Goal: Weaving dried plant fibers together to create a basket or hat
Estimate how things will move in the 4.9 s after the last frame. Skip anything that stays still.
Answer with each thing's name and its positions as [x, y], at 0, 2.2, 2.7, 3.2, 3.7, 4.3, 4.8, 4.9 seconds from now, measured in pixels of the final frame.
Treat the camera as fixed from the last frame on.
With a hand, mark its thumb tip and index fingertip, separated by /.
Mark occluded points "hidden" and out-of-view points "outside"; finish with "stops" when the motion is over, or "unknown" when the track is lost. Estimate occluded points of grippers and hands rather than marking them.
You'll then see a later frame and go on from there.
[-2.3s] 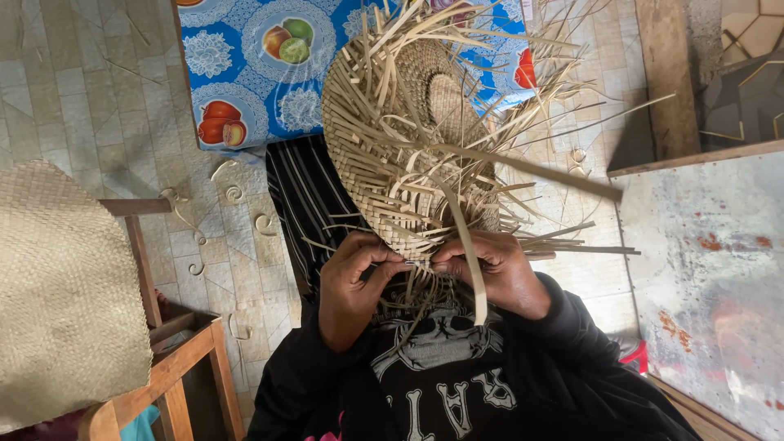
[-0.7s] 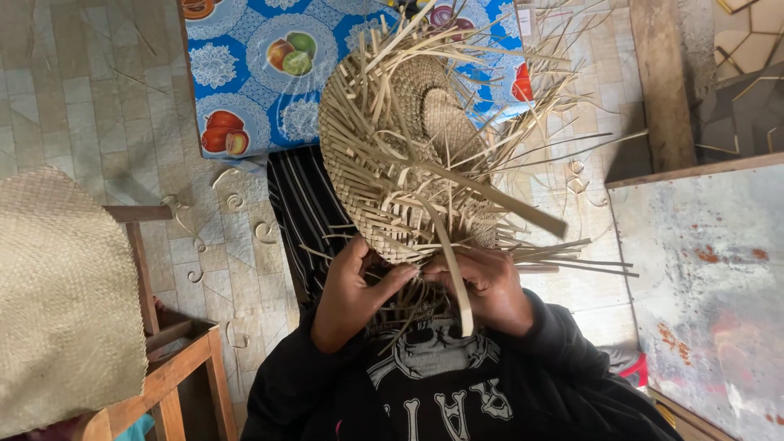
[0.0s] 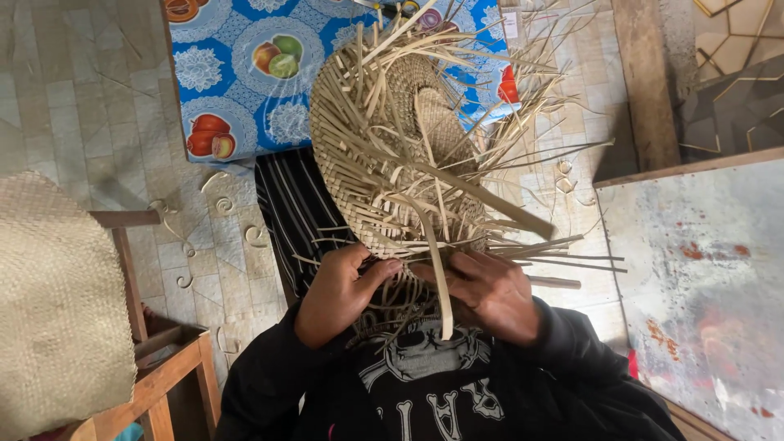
slim metal weaving tool: [521, 278] [602, 308] [565, 287] [532, 268] [520, 267] [514, 267] [524, 292] hidden
left hand: [398, 254]/[390, 271] [390, 249]/[365, 265] [378, 252]/[386, 250] [389, 262]/[387, 268] [383, 250]/[392, 266] [381, 248]/[392, 266] [398, 258]/[396, 264] [396, 261]/[394, 268]
right hand: [446, 288]/[441, 287] [720, 378]/[663, 364] [434, 254]/[413, 262] [445, 262]/[419, 263] [457, 259]/[426, 259] [455, 263]/[433, 267] [446, 269]/[431, 272] [443, 263]/[425, 266]

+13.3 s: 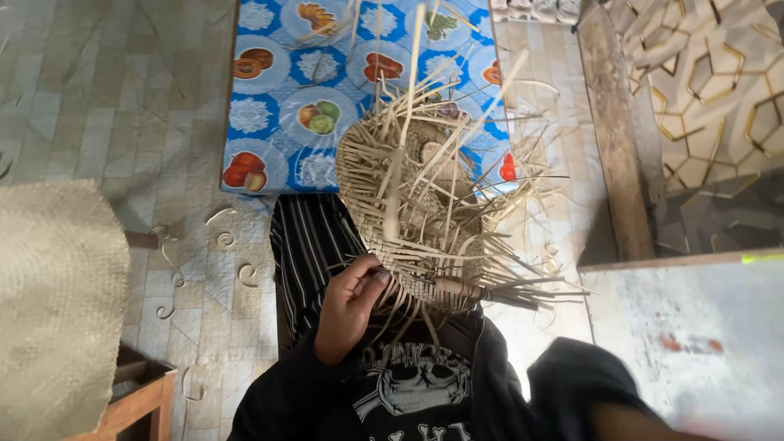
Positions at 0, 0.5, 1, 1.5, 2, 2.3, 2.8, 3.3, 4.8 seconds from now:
partly woven straw hat: [410, 202] [424, 190] [425, 185] [420, 191] [430, 185] [430, 185] [434, 185] [428, 187] [415, 192]
slim metal weaving tool: [472, 292] [489, 292] [499, 299] [494, 300] [486, 298] [487, 299] [481, 299] [477, 298] [471, 299]
left hand: [380, 276]/[388, 277] [403, 285]/[404, 270] [401, 280]/[400, 273] [387, 284]/[403, 280] [396, 323]/[398, 319] [373, 373]/[374, 370] [375, 297]/[380, 295] [374, 280]/[382, 275] [383, 275]/[382, 278]
right hand: [515, 427]/[518, 415] [436, 299]/[441, 281] [433, 299]/[420, 274] [435, 294]/[426, 288] [429, 284]/[427, 282] [426, 283]/[422, 277] [425, 282]/[426, 276] [420, 282]/[417, 277] [417, 292]/[413, 293]

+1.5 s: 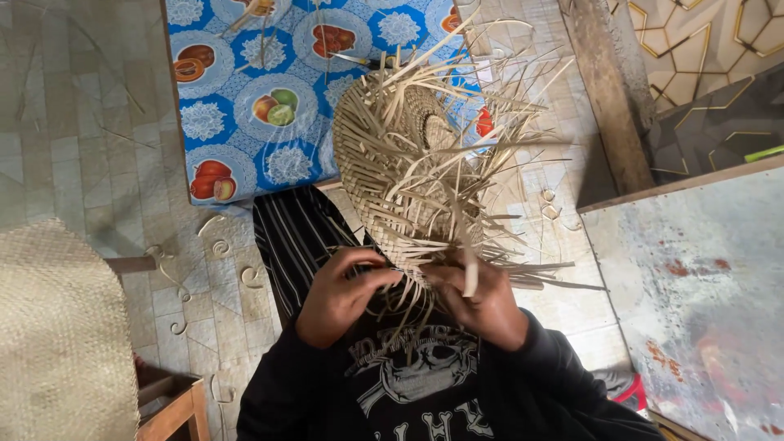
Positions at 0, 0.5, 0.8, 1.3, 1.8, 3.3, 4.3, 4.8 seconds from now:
partly woven straw hat: [404, 174] [413, 167] [415, 166] [419, 165] [412, 169] [399, 175] [402, 172] [401, 179]
slim metal weaving tool: [496, 281] [487, 279] [488, 280] [482, 281] [478, 282] [472, 283] stops
left hand: [382, 278]/[397, 273] [392, 324]/[394, 319] [370, 387]/[371, 383] [370, 296]/[375, 292] [370, 274]/[377, 268] [378, 267]/[377, 270] [384, 275]/[383, 272] [389, 274]/[379, 274]
right hand: [435, 279]/[424, 275] [428, 270]/[425, 268] [423, 271]/[419, 264] [423, 268]/[423, 263] [417, 270]/[413, 266] [416, 280]/[412, 282] [412, 277]/[404, 277] [414, 281]/[406, 285]

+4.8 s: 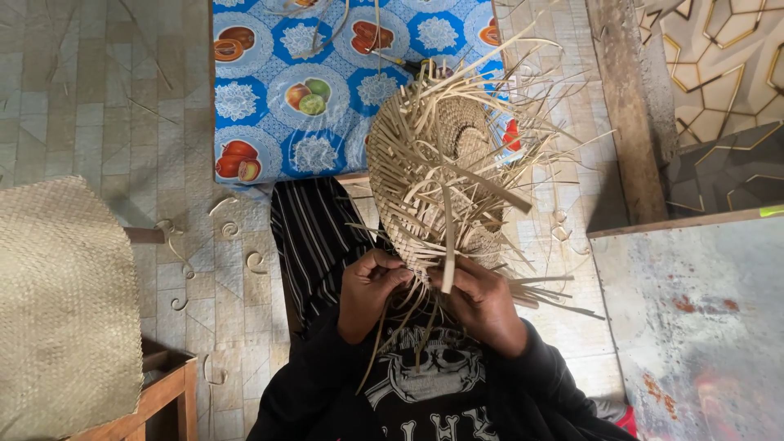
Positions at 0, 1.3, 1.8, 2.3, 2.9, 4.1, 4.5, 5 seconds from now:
partly woven straw hat: [435, 178] [407, 164] [392, 167] [386, 166] [363, 173] [353, 183] [345, 189] [348, 192]
slim metal weaving tool: [496, 293] [507, 287] [524, 274] [502, 272] [476, 286] [506, 279] [606, 265] [606, 239]
left hand: [411, 270]/[401, 268] [417, 257]/[414, 263] [408, 263]/[404, 266] [344, 269]/[344, 263] [376, 309]/[368, 281] [369, 270]/[367, 267] [351, 265]/[347, 264] [349, 268]/[344, 290]
right hand: [437, 279]/[429, 282] [443, 267]/[434, 268] [456, 267]/[429, 262] [461, 255]/[427, 257] [429, 268]/[399, 260] [441, 265]/[413, 265] [530, 235]/[514, 232] [585, 240]/[594, 230]

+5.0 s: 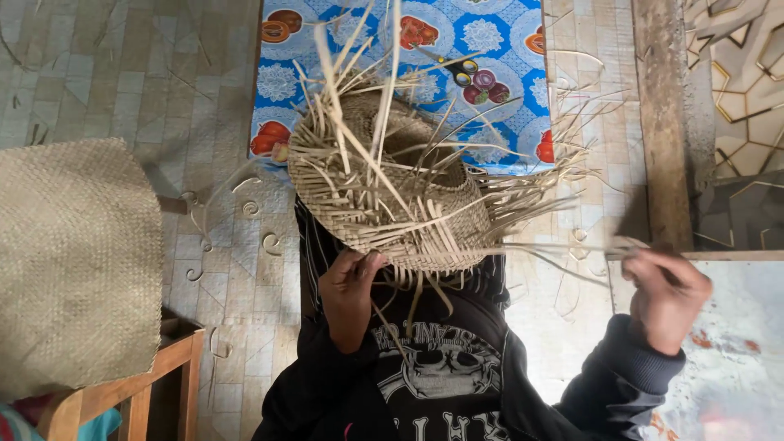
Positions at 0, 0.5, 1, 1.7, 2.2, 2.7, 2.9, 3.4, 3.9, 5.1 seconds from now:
partly woven straw hat: [388, 181] [404, 196] [453, 185] [456, 189] [454, 191] [456, 193] [451, 192] [450, 199] [446, 197] [440, 171]
slim metal weaving tool: [643, 260] [557, 256] [475, 253] [488, 261] [483, 269] [493, 284] [493, 283] [566, 283] [733, 313] [519, 274]
left hand: [380, 256]/[372, 277] [404, 273]/[410, 279] [412, 233]/[399, 222] [348, 210]/[343, 214] [347, 215]/[353, 222] [269, 189]/[271, 194] [305, 211]/[267, 176] [411, 263]/[406, 259] [407, 247]/[382, 268] [445, 240]/[431, 249]
right hand: [621, 258]/[631, 249] [492, 314]/[497, 279] [452, 255]/[467, 249] [456, 255]/[471, 256] [450, 267]/[459, 257] [469, 288]/[472, 281] [464, 284]/[468, 278] [502, 284]/[508, 282] [719, 290]/[722, 279] [474, 283]/[448, 276]

